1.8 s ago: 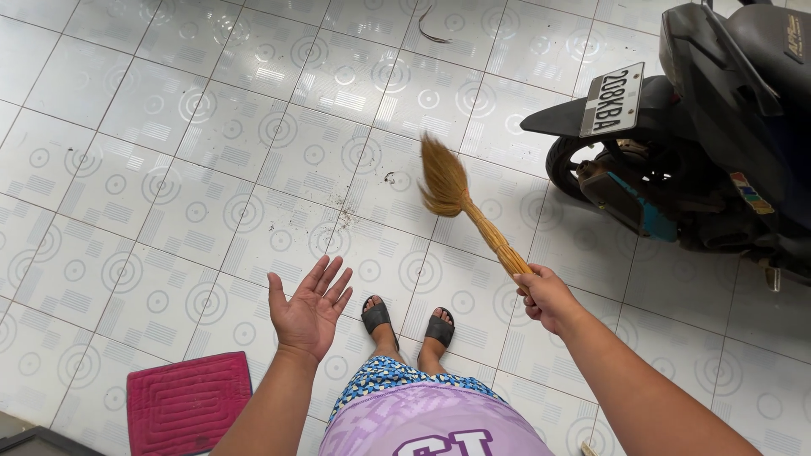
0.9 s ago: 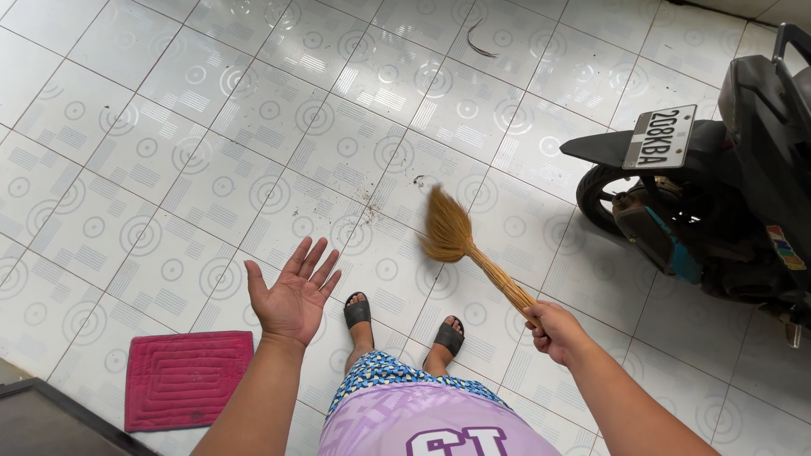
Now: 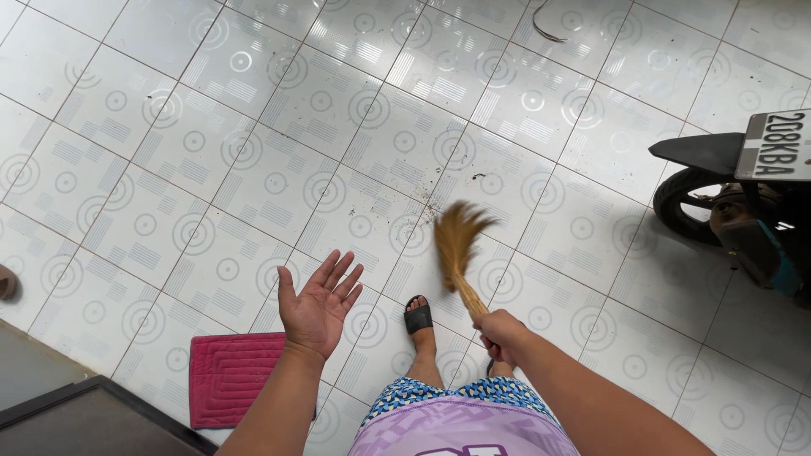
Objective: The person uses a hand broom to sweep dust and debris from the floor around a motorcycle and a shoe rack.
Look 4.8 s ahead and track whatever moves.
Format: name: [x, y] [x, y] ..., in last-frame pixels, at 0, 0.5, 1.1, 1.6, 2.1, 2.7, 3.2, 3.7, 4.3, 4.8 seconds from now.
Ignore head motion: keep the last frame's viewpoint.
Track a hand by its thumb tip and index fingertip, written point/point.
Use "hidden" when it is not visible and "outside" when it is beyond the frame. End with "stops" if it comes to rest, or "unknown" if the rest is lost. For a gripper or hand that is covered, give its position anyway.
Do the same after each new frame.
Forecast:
straw hand broom: [460, 279] [399, 234] [594, 227] [443, 241] [554, 162] [629, 171] [534, 170] [598, 210] [580, 245] [587, 198]
left hand: [277, 266]/[341, 252] [289, 261]/[351, 248] [332, 230]/[390, 222] [351, 249]/[403, 237] [396, 194]/[443, 195] [421, 177]/[462, 184] [439, 162]/[482, 172] [455, 97]/[498, 128] outside/[493, 43] outside/[496, 60]
right hand: [475, 319]/[478, 329] [471, 301]/[466, 293] [592, 294]/[605, 287] [486, 295]/[483, 297] [582, 275]/[595, 246] [602, 242]/[622, 237] [560, 251]/[566, 245] [568, 281]/[574, 284] [523, 286]/[523, 292] [537, 231]/[547, 240]

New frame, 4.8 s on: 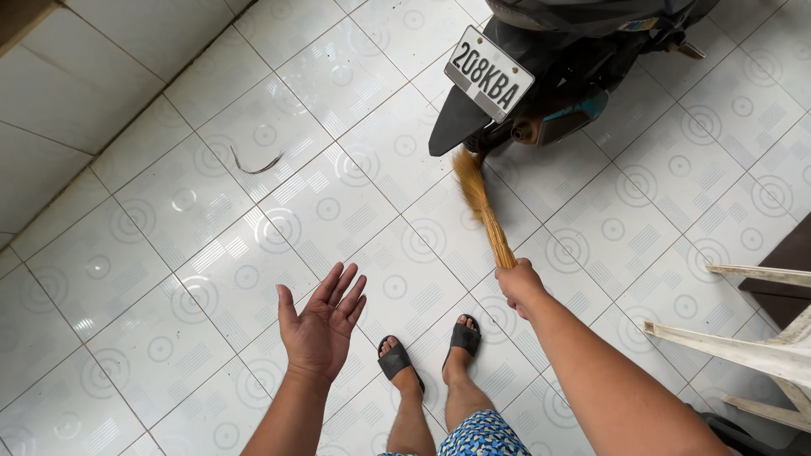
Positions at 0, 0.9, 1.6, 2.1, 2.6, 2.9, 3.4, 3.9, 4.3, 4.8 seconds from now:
straw hand broom: [487, 214] [441, 210] [384, 253] [477, 234] [408, 305] [455, 259] [516, 252] [412, 338] [422, 263] [445, 312]
left hand: [276, 284]/[344, 264] [243, 295]/[307, 269] [230, 353]/[298, 313] [226, 373]/[295, 324] [265, 438]/[321, 370] outside/[375, 384] outside/[394, 447] outside/[373, 453] outside outside
right hand: [500, 273]/[508, 264] [472, 277]/[481, 265] [436, 301]/[444, 284] [506, 300]/[515, 282] [479, 330]/[479, 327] [538, 286]/[531, 280] [547, 278]/[552, 279] [486, 349]/[482, 337] [502, 296]/[498, 279] [488, 347]/[493, 338]

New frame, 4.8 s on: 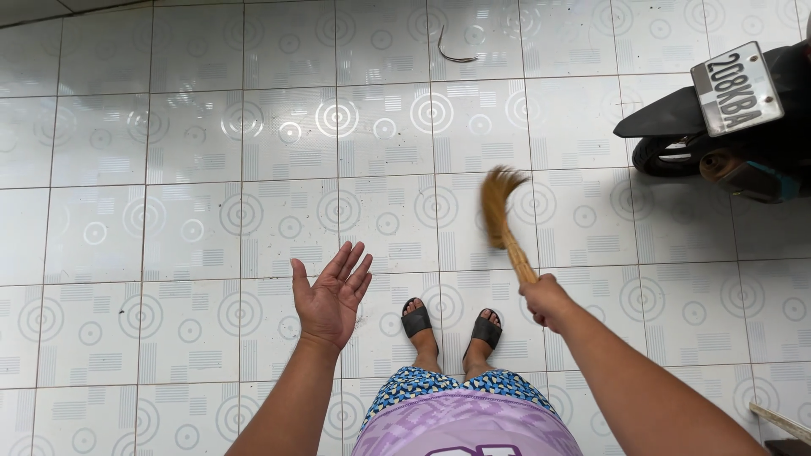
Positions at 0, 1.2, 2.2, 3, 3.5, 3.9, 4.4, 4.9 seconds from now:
straw hand broom: [508, 237] [620, 191] [581, 35] outside outside outside outside outside
left hand: [292, 260]/[352, 244] [340, 160]/[396, 158] outside/[480, 19] outside outside outside outside outside
right hand: [522, 288]/[529, 288] [608, 229]/[607, 234] [594, 118]/[602, 117] [639, 38]/[637, 45] outside outside outside outside

